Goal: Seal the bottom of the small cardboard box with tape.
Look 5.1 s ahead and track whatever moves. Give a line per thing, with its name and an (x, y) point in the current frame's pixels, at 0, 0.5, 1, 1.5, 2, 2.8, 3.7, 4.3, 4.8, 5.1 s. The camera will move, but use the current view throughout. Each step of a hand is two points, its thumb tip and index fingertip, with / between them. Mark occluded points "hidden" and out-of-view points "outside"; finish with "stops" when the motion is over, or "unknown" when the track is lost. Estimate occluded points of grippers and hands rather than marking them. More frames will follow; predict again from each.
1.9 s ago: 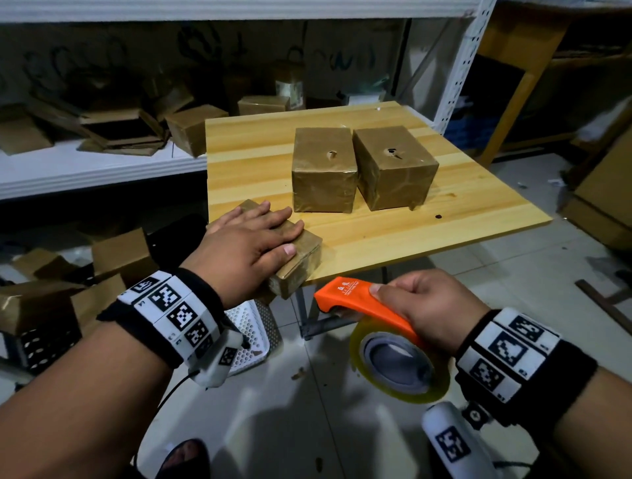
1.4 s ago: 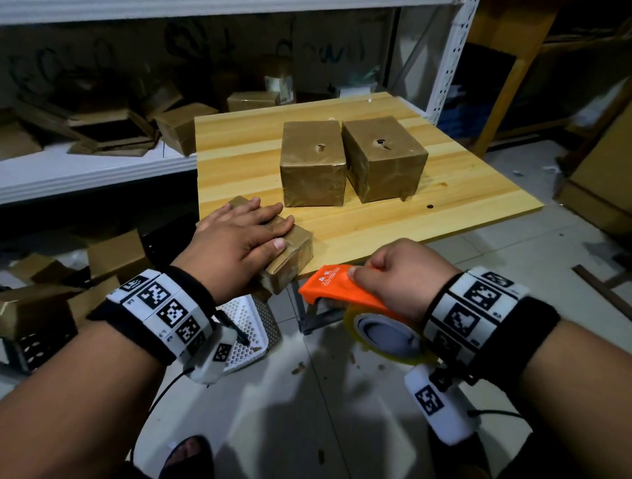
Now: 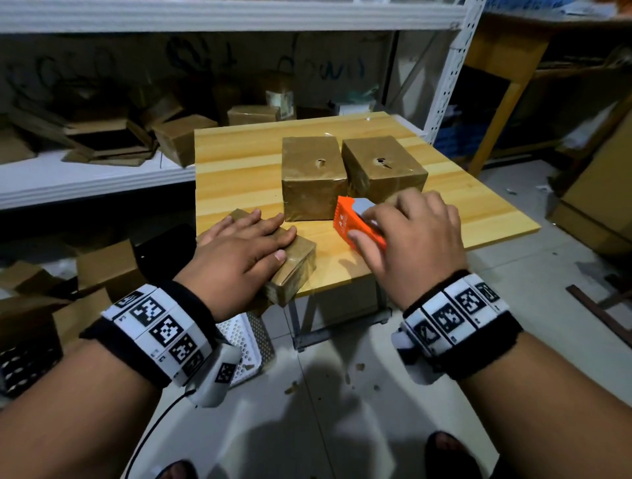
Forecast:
small flat cardboard box: (274, 257) (271, 257) (273, 257) (274, 259) (270, 257) (262, 250) (289, 249) (300, 254) (300, 255) (303, 259)
orange tape dispenser with tape roll: (363, 223) (398, 234) stops
left hand: (282, 251)/(299, 226) (282, 250)/(298, 227) (282, 251)/(298, 225) (282, 250)/(298, 226) (283, 250)/(298, 225) (246, 228)/(216, 208) (281, 221)/(247, 218) (257, 209)/(262, 216) (253, 215)/(264, 223) (252, 214)/(262, 218)
right hand: (352, 232)/(370, 220) (330, 247)/(307, 290) (327, 254)/(322, 277) (317, 276)/(316, 284) (330, 241)/(323, 250) (300, 223)/(308, 232) (302, 215)/(322, 209) (354, 209)/(337, 213) (362, 184)/(333, 201) (364, 189)/(327, 207)

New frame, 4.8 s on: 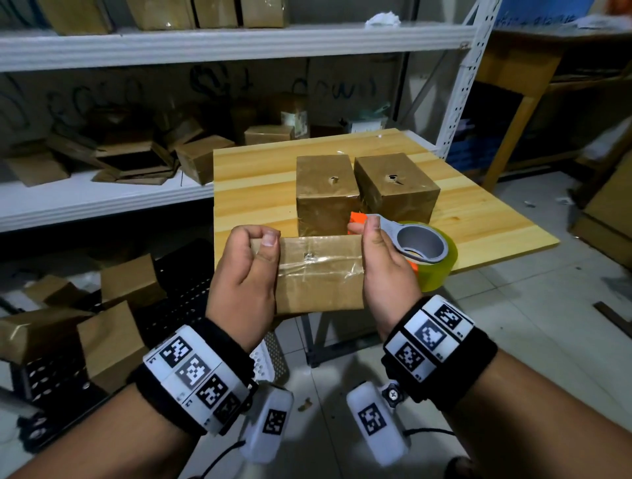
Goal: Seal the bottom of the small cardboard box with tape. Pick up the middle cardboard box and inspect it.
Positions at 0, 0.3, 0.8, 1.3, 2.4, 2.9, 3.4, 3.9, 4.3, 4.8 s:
small flat cardboard box: (314, 273) (316, 276) (311, 285) (304, 268) (261, 238) (256, 194) (251, 190) stops
cardboard box with a small hole: (327, 194) (327, 194) (327, 194) (327, 194) (327, 194) (327, 194) (332, 189) (311, 184) (318, 219) (324, 239)
left hand: (268, 233)/(279, 241) (267, 232)/(277, 236) (265, 228)/(279, 244) (272, 242)/(266, 221) (272, 267)/(261, 218) (256, 223)/(248, 186) (331, 214)/(326, 162) (298, 187)/(290, 167) (298, 259)/(294, 219) (305, 293)/(303, 259)
right hand: (374, 202)/(345, 218) (375, 208)/(340, 224) (326, 246)/(339, 253) (368, 213)/(344, 232) (329, 232)/(323, 240) (356, 204)/(344, 216) (369, 207)/(358, 224) (370, 208)/(356, 228) (350, 196)/(362, 197) (319, 249)/(352, 229)

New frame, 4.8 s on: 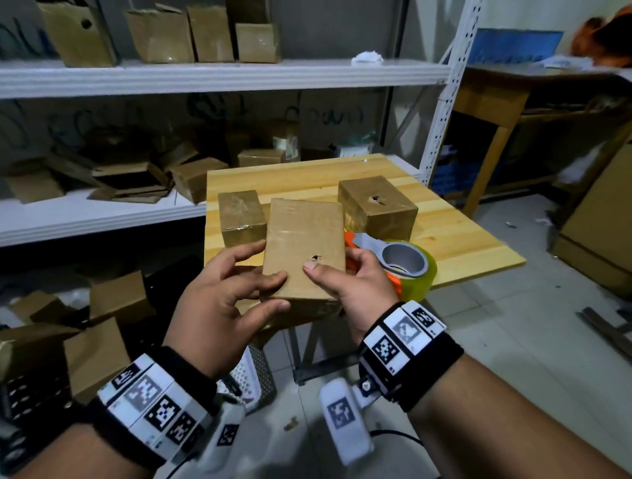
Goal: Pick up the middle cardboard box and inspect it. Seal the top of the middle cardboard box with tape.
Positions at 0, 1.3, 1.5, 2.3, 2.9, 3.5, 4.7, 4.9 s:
cardboard box with a small hole: (304, 257) (300, 273) (295, 270) (295, 263) (288, 269) stops
orange tape dispenser with tape roll: (397, 265) (397, 265) (368, 262) (379, 243) (367, 250) (361, 247) (378, 242) (380, 250)
left hand: (285, 306)/(284, 275) (282, 299)/(277, 278) (279, 297)/(271, 279) (286, 288)/(283, 259) (296, 206)/(316, 235) (287, 221)/(291, 236) (230, 241)/(229, 260) (240, 254)/(238, 268)
right hand: (299, 266)/(332, 248) (349, 220)/(324, 248) (369, 222)/(375, 216) (383, 234)/(386, 225) (348, 211)/(361, 233) (339, 216)/(354, 232) (322, 212)/(356, 224) (325, 221)/(357, 230)

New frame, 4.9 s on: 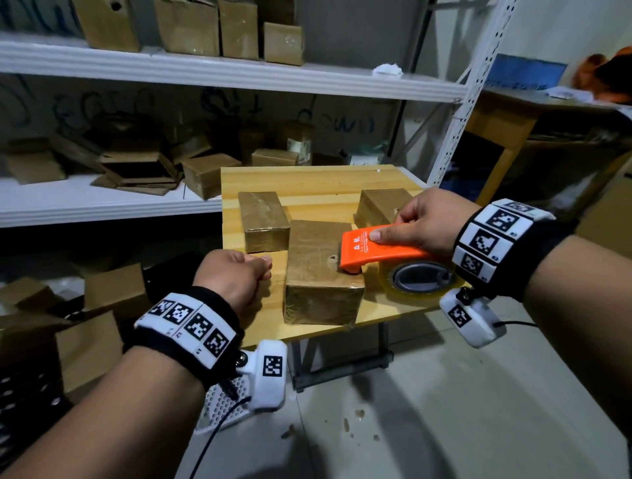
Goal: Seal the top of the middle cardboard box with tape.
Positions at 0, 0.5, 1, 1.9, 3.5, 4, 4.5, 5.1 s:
cardboard box with a small hole: (322, 272) (322, 272) (322, 272) (311, 271) (313, 271) (315, 272) (316, 271) (318, 258)
orange tape dispenser with tape roll: (400, 263) (400, 268) (396, 269) (423, 273) (390, 264) (411, 271) stops
left hand: (270, 258)/(269, 273) (284, 262)/(274, 272) (264, 241)/(278, 236) (300, 240)/(276, 218) (299, 239)/(278, 216) (297, 243)/(278, 220) (296, 242)/(277, 220) (309, 239)/(285, 213)
right hand: (366, 232)/(394, 243) (367, 236)/(392, 250) (365, 235)/(388, 251) (391, 242)/(412, 253) (380, 258)/(395, 249) (404, 216)/(360, 218) (364, 239)/(341, 238) (315, 258)/(342, 234)

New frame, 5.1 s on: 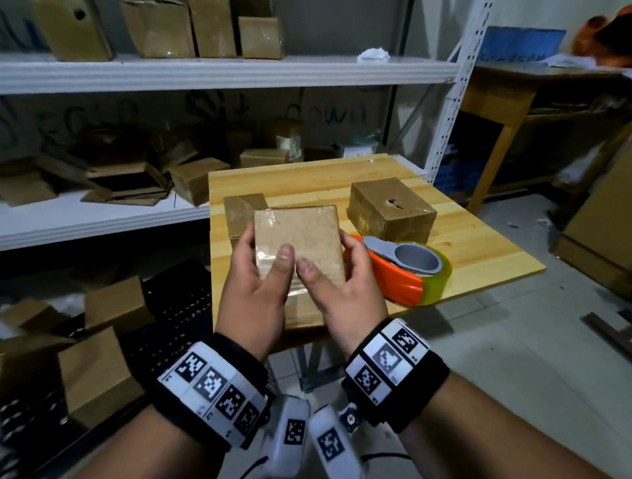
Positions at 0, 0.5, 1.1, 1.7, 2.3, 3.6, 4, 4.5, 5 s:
left hand: (288, 245)/(264, 218) (279, 248)/(269, 218) (315, 309)/(272, 221) (258, 229)/(258, 218) (286, 259)/(257, 219) (283, 243)/(265, 213) (292, 259)/(263, 214) (270, 251)/(258, 217) (266, 250)/(256, 219)
right hand: (298, 263)/(327, 234) (333, 250)/(328, 233) (335, 245)/(333, 225) (307, 271)/(326, 236) (352, 234)/(313, 252) (352, 230)/(317, 253) (336, 238)/(310, 241) (313, 259)/(314, 243) (289, 291)/(309, 247)

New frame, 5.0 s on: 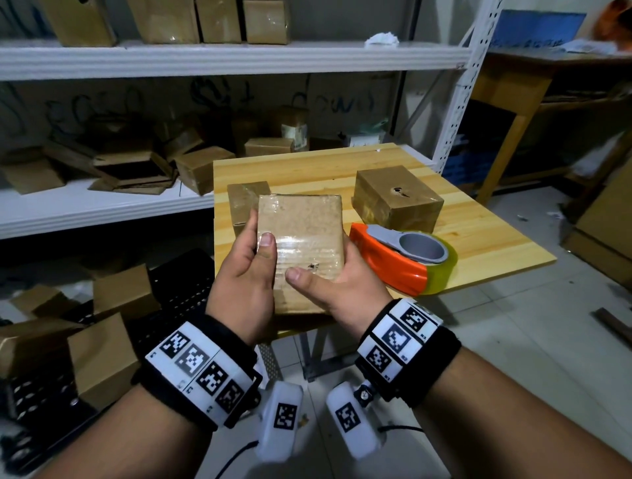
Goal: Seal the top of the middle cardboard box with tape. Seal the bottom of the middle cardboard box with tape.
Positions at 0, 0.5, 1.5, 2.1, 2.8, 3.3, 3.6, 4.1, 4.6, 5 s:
cardboard box with a small hole: (300, 255) (299, 255) (305, 265) (301, 261) (302, 261) (312, 263) (321, 274) stops
orange tape dispenser with tape roll: (404, 257) (404, 257) (404, 257) (389, 256) (392, 239) (410, 228) (402, 229) (387, 233) (417, 231) (425, 242)
left hand: (267, 235)/(258, 205) (263, 233)/(267, 212) (282, 256)/(256, 218) (297, 237)/(257, 215) (277, 255)/(264, 226) (274, 232)/(264, 218) (299, 179)/(318, 209) (317, 210)/(325, 228) (241, 196)/(251, 215) (228, 207)/(243, 222)
right hand: (291, 277)/(312, 234) (316, 260)/(318, 228) (355, 227)/(344, 233) (371, 235)/(383, 207) (386, 238)/(394, 208) (413, 196)/(406, 198) (407, 207)/(394, 197) (378, 227)/(377, 209) (412, 212)/(406, 211) (413, 213)/(410, 221)

